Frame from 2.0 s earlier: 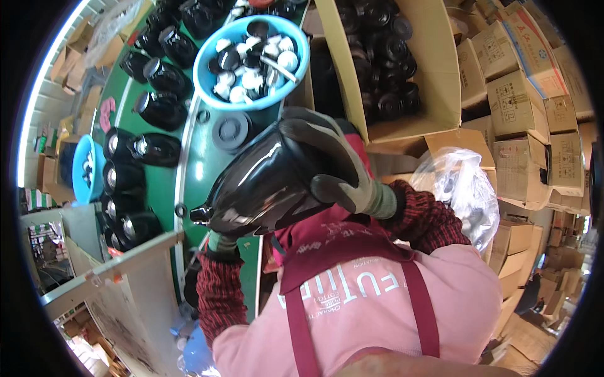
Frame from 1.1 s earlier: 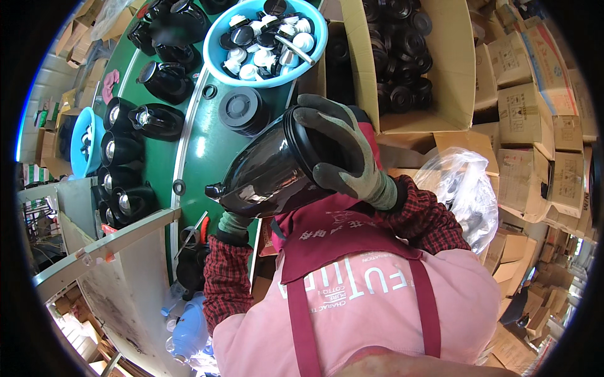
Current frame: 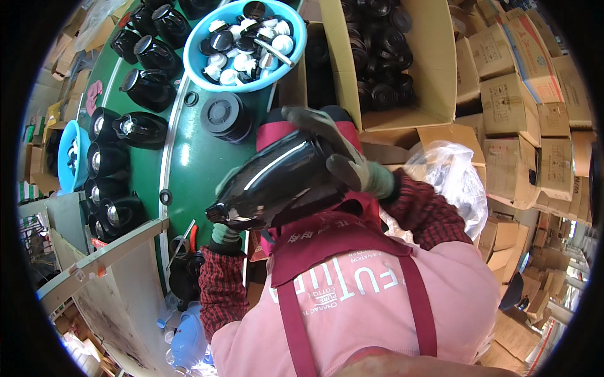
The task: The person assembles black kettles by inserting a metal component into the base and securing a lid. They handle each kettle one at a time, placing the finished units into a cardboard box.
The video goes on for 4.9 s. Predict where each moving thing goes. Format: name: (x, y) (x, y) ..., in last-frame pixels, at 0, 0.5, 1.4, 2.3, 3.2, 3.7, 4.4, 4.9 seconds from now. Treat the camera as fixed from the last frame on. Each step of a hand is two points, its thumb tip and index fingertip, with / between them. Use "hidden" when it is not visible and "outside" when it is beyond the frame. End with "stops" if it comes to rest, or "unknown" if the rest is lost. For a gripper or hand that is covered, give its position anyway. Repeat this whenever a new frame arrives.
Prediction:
black kettle: (278, 181) (291, 183) (319, 157) (328, 171) (311, 165) (315, 170) stops
round black base cap: (330, 156) (337, 152) hidden hidden (319, 149) (312, 146) (319, 159) (308, 154)
metal T-handle wrench: (274, 52) (274, 52) (274, 52) (274, 52) (266, 49) (311, 119) (322, 138) (307, 148)
left hand: (247, 188)/(242, 164) (261, 200)/(242, 164) (312, 195)/(280, 149) (343, 202)/(284, 152) (315, 183)/(306, 144) (297, 122)/(292, 100) (302, 138)/(297, 133) (300, 126)/(305, 119)
right hand: (317, 143)/(304, 101) (326, 114)/(293, 124) (358, 129)/(325, 120) (339, 155)/(318, 146) (273, 65)/(280, 52) (325, 129)/(306, 115) (326, 151)/(314, 127) (311, 187)/(303, 194)

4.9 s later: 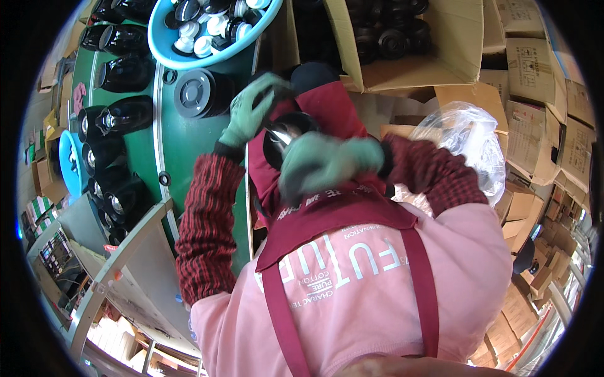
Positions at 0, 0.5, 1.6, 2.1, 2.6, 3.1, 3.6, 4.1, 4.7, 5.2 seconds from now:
black kettle: (291, 146) (291, 146) (291, 146) (291, 146) (291, 146) (291, 146) (291, 146) (291, 146) (291, 146) (304, 138)
round black base cap: (289, 138) (292, 138) (299, 151) (296, 150) (302, 142) hidden hidden hidden (307, 120) (310, 117)
metal T-handle wrench: (281, 138) (272, 130) (289, 128) (296, 138) (302, 126) (252, 155) (262, 140) (271, 126) (270, 59) (246, 32)
left hand: (282, 97)/(289, 86) (256, 100)/(253, 95) (276, 136)/(290, 119) (297, 125)/(310, 119) (270, 112)/(265, 98) (270, 138)/(278, 144) (277, 133)/(274, 137) (273, 125)/(263, 108) (255, 100)/(249, 85) (318, 150)/(294, 106)
right hand: (289, 187)/(282, 193) (247, 100)/(248, 83) (308, 145)/(315, 144) (300, 146)/(287, 163) (266, 89)/(257, 78) (219, 129)/(216, 124) (237, 118)/(233, 114) (259, 106)/(261, 100) (283, 41)/(291, 35) (249, 36)/(252, 15)

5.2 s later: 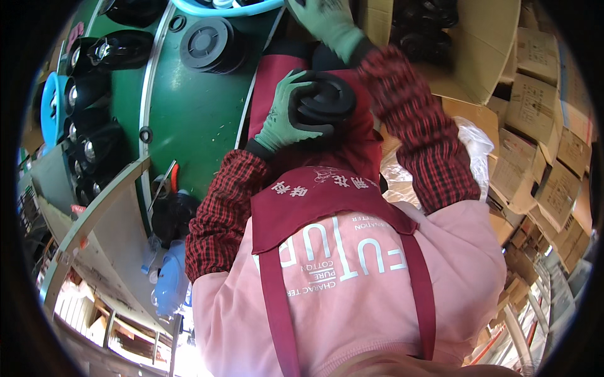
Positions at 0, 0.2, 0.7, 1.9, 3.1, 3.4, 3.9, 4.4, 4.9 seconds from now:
black kettle: (321, 118) (328, 121) (171, 124) (150, 125) (78, 92) (98, 90) (95, 89) (111, 95) (106, 80)
round black base cap: (326, 97) (330, 110) hidden hidden hidden hidden hidden hidden hidden
black and white lid: hidden hidden hidden (155, 93) (62, 105) (77, 103) (74, 101) (90, 105) (83, 90)
black and white lid: hidden hidden hidden hidden outside outside (81, 53) (97, 52) (97, 39)
left hand: (325, 133)/(312, 83) (333, 146)/(318, 104) (165, 138)/(180, 121) (167, 145)/(141, 132) (87, 87)/(72, 97) (83, 97)/(76, 106) (94, 96)/(68, 116) (129, 93)/(102, 111) (122, 81)/(94, 96)
right hand: outside (350, 63)/(350, 48) (200, 127)/(188, 97) (176, 98)/(178, 77) outside outside (103, 55)/(81, 63) (130, 57)/(135, 44) (128, 43)/(129, 31)

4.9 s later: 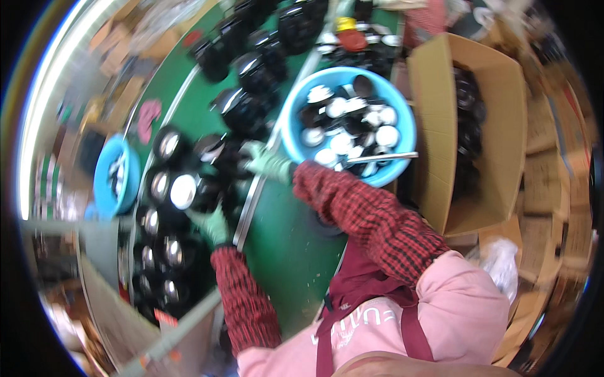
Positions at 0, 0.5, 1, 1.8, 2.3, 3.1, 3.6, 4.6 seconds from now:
black kettle: (206, 193) (213, 184) stops
black kettle: (226, 157) (236, 147) stops
black and white lid: (210, 147) (220, 133) stops
black kettle: (181, 253) (174, 246) (294, 280) (343, 306) (311, 294) (346, 303) (361, 308) (375, 302)
round black base cap: (330, 214) (330, 214) (330, 214) (330, 214) (325, 204) (400, 302) (409, 294) (416, 280)
left hand: (221, 202)/(185, 200) (198, 249)/(181, 247) (289, 324)/(278, 316) (315, 321)/(308, 298) (313, 313)/(304, 294) (332, 306)/(326, 286) (364, 323)/(367, 298) (352, 315)/(339, 287)
right hand: (239, 170)/(238, 154) (321, 189)/(311, 171) (332, 301)/(320, 297) (370, 299)/(367, 291) (315, 237)/(300, 200) (394, 332)/(395, 290) (409, 319)/(414, 273) (421, 268)/(397, 260)

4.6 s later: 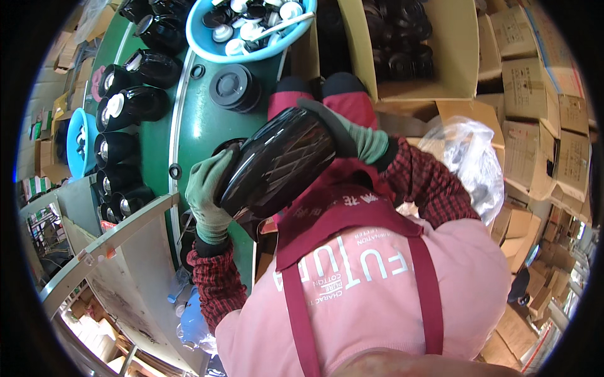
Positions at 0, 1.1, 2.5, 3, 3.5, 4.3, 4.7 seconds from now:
metal T-handle wrench: (282, 26) (282, 26) (282, 26) (282, 26) (269, 31) (322, 91) (319, 96)
black kettle: (278, 165) (276, 151) (337, 159) (324, 129) (315, 126) (327, 130) (327, 130)
round black base cap: (323, 130) (323, 117) hidden hidden (321, 111) (330, 106) (325, 113)
left hand: (245, 180)/(226, 148) (240, 166)/(235, 145) (347, 189)/(332, 167) (336, 175)/(277, 115) (323, 146)/(300, 94) (315, 95)/(308, 82) (307, 108)/(307, 91)
right hand: (308, 104)/(285, 105) (317, 135)/(303, 91) (332, 148)/(343, 112) (362, 112)/(355, 80) (291, 33)/(286, 19) (332, 95)/(317, 80) (336, 62)/(319, 71)

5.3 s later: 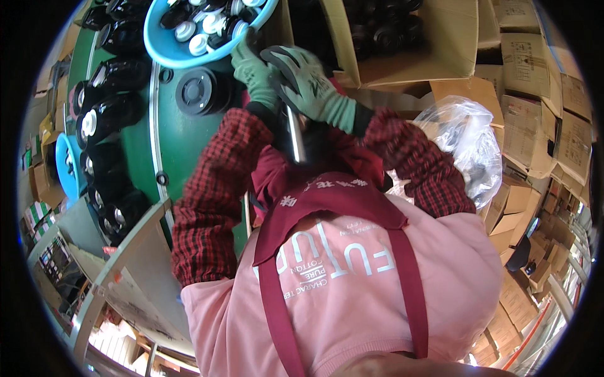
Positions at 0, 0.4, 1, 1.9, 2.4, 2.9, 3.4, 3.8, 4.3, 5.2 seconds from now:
metal T-handle wrench: (293, 127) (266, 125) (238, 12) (203, 29) stops
black kettle: (307, 146) (307, 146) (282, 135) (200, 157) (168, 195) (184, 168) (180, 174) (188, 168) (185, 172) (110, 155)
round black base cap: (300, 132) (283, 134) (285, 117) hidden hidden hidden hidden hidden hidden hidden
black and white lid: hidden hidden hidden (193, 152) (177, 174) (176, 171) (172, 176) (167, 180) (177, 168) (102, 158)
left hand: (272, 50)/(246, 30) (267, 126)/(258, 114) (289, 143)/(267, 102) (199, 159)/(205, 148) (193, 181)/(154, 169) (197, 178)/(167, 157) (198, 194)/(162, 146) (180, 182)/(166, 150) (186, 186)/(176, 152) (110, 169)/(103, 142)
right hand: (275, 79)/(268, 52) (236, 103)/(242, 97) (259, 22)/(265, 10) (204, 160)/(178, 137) (202, 175)/(166, 160) (218, 172)/(208, 149) (215, 170)/(208, 148) (215, 169)/(210, 150) (213, 165)/(202, 145) (222, 163)/(205, 137)

